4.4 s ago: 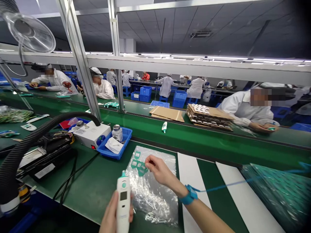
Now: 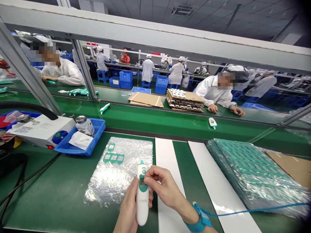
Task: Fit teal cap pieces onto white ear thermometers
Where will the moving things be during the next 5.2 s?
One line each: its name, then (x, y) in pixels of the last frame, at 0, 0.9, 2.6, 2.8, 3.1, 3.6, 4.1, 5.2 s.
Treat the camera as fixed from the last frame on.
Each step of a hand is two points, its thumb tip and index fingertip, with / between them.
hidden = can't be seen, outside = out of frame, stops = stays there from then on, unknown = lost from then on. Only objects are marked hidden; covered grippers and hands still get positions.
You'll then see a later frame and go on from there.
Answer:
white ear thermometer: (142, 194) (141, 194) (137, 188) (137, 186) (135, 183) stops
teal display cover piece: (143, 183) (142, 185) (138, 183) (138, 184) stops
left hand: (139, 176)/(149, 186) (143, 182)/(140, 178) (132, 184)/(127, 177) unknown
right hand: (144, 178)/(147, 183) (147, 179)/(147, 180) (146, 181)/(146, 187) (144, 183)/(143, 187) (143, 181)/(145, 189) (143, 183)/(146, 189) (142, 183)/(140, 185) (143, 184)/(143, 188)

